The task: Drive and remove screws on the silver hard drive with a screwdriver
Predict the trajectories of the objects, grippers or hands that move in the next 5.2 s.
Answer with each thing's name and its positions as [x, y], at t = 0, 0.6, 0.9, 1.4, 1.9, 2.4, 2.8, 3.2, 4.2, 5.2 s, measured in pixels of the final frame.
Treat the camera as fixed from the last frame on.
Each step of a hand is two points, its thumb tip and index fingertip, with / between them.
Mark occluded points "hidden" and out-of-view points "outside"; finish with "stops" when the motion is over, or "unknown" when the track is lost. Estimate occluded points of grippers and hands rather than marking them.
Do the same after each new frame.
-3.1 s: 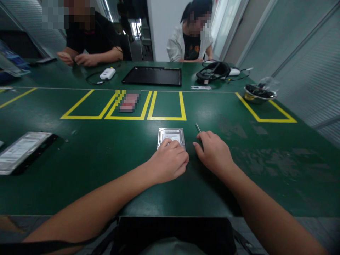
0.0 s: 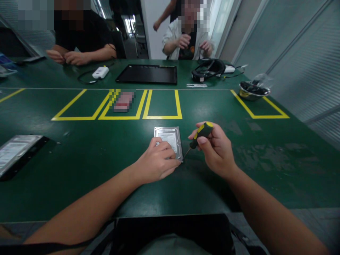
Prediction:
right hand: [198, 137]/[197, 127] [196, 139]/[195, 127] [196, 141]/[195, 128] [196, 141]/[195, 128] [199, 142]/[196, 129] [199, 139]/[197, 128] [198, 142]/[195, 129] stops

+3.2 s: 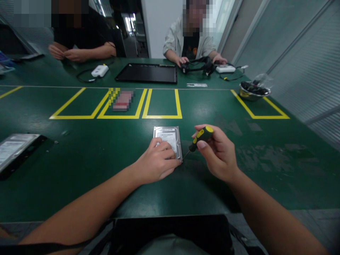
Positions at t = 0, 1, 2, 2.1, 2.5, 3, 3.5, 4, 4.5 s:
black and yellow screwdriver: [195, 145] [195, 145] [195, 144] [195, 145] [194, 148] [192, 147] [193, 148] [189, 149] [193, 146]
right hand: [198, 144]/[196, 130] [199, 145]/[195, 131] [198, 144]/[195, 130] [198, 145]/[195, 131] [195, 153]/[192, 134] [191, 152]/[197, 130] [195, 151]/[196, 137] [196, 149]/[187, 142] [199, 143]/[195, 144]

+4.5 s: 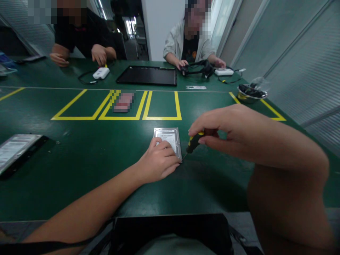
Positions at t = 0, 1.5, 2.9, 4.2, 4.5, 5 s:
left hand: [178, 163]/[180, 162] [180, 161]/[178, 159] [170, 184]/[173, 163] [174, 163]/[180, 162] [173, 163]/[180, 161] [173, 162]/[176, 162]

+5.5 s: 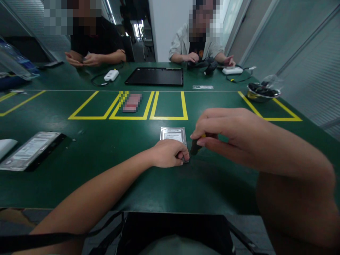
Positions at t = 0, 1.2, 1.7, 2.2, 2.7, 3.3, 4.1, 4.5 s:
right hand: [201, 139]/[197, 144] [199, 142]/[197, 146] [202, 139]/[198, 137] [201, 143]/[198, 143] [205, 141]/[197, 139] [203, 140]/[198, 140] [204, 139]/[200, 138] [208, 141]/[197, 143]

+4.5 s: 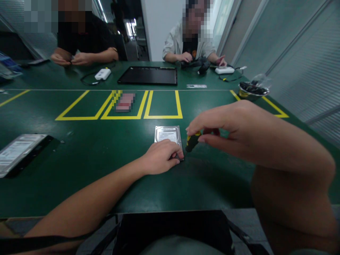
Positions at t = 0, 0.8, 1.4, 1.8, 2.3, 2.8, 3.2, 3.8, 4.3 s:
right hand: [201, 137]/[190, 139] [205, 137]/[191, 140] [195, 137]/[196, 142] [200, 138]/[192, 142] [200, 138]/[191, 143] [200, 140]/[194, 143] [197, 139]/[195, 141] [200, 138]/[194, 139] [195, 138]/[193, 138]

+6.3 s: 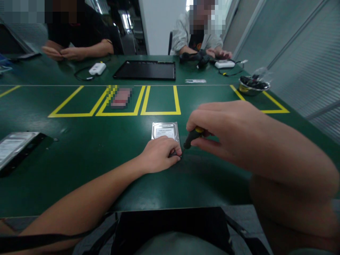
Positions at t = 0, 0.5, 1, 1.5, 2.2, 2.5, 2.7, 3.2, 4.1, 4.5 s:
right hand: [197, 135]/[196, 138] [191, 133]/[192, 138] [195, 134]/[189, 138] [196, 131]/[187, 136] [198, 131]/[187, 131] [193, 133]/[187, 135] [192, 132]/[184, 133] [198, 133]/[186, 136] [199, 131]/[186, 134] [192, 134]/[187, 134]

